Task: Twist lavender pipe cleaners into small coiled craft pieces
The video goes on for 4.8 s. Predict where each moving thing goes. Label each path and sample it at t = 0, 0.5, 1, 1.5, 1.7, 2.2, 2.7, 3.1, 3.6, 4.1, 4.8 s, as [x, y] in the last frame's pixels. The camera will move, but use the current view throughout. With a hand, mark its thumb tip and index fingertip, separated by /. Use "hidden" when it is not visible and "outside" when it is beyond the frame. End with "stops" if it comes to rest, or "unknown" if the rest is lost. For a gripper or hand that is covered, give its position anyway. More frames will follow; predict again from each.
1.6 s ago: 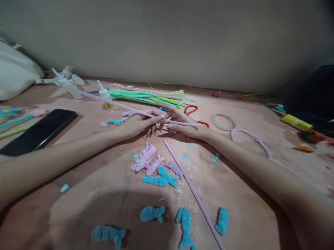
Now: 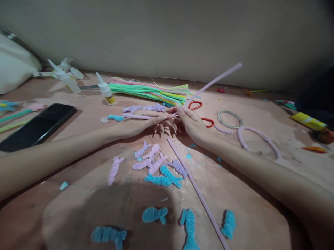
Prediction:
long lavender pipe cleaner: [175, 115] [178, 116] [172, 121] [169, 116] [169, 116] [167, 114] [164, 112] [164, 118] [165, 120] [165, 118] [164, 116]
left hand: [167, 118]/[173, 119] [174, 108]/[171, 119] [179, 114]/[182, 108] [175, 108]/[170, 114] [173, 108]/[168, 112] [174, 110]/[167, 115] [173, 106]/[160, 111] [177, 114]/[165, 115] [176, 113]/[158, 115] [176, 111]/[162, 114] [170, 108]/[157, 122]
right hand: [174, 103]/[169, 113] [180, 93]/[179, 112] [171, 110]/[171, 111] [170, 110]/[176, 118] [172, 106]/[171, 115] [170, 110]/[176, 130] unknown

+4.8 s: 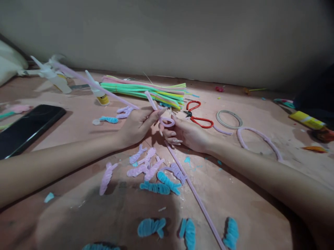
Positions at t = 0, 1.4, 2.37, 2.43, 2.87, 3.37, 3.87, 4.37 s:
long lavender pipe cleaner: [161, 118] [158, 113] [160, 115] [159, 115] [161, 120] [163, 117] [164, 117] [164, 112]
left hand: [167, 109]/[154, 125] [161, 103]/[148, 121] [163, 105]/[149, 122] [164, 105]/[149, 123] [170, 111]/[161, 121] [172, 118]/[167, 120] [172, 113]/[162, 114] [170, 110]/[163, 114]
right hand: [163, 115]/[165, 129] [164, 117]/[174, 135] [165, 116]/[177, 133] [165, 113]/[173, 134] [161, 122]/[161, 136] [165, 124]/[176, 137] [162, 122]/[164, 127] [163, 117]/[164, 126]

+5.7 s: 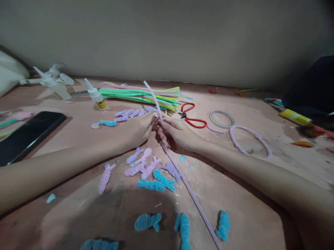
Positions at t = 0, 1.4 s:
left hand: [154, 121]/[156, 124] [165, 117]/[167, 122]
right hand: [158, 122]/[158, 128] [153, 127]/[147, 124]

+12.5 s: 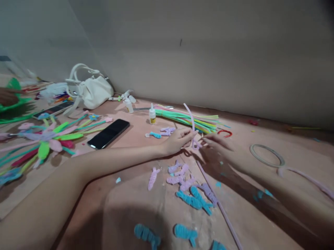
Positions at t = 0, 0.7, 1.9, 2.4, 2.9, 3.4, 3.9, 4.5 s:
long lavender pipe cleaner: [194, 133] [195, 134] [196, 136] [198, 133] [196, 133] [201, 132] stops
left hand: [201, 133]/[190, 141] [203, 132]/[194, 142] [202, 130]/[194, 137] [205, 138]/[197, 144] [201, 144]/[194, 146] [199, 135]/[194, 142] [201, 139]/[194, 146] [202, 134]/[192, 143]

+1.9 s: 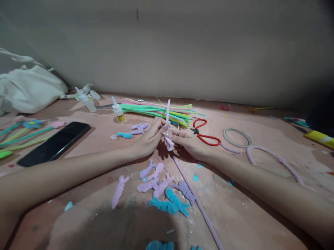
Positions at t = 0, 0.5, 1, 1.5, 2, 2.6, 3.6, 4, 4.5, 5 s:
long lavender pipe cleaner: [167, 130] [170, 127] [168, 127] [172, 125] [172, 126] stops
left hand: [172, 122]/[166, 131] [177, 131]/[170, 139] [174, 138]/[167, 141] [171, 129]/[167, 137] [173, 132]/[168, 141] [173, 126]/[165, 138] [174, 130]/[170, 138] [172, 127]/[167, 135] [174, 128]/[169, 139] [176, 126]/[168, 136]
right hand: [165, 135]/[170, 145] [169, 128]/[174, 134] [168, 127]/[171, 140] [171, 123]/[175, 137] [171, 123]/[176, 137] [169, 126]/[174, 138] [171, 124]/[174, 135] [170, 126]/[173, 138] [170, 127]/[173, 139] [171, 129]/[174, 140]

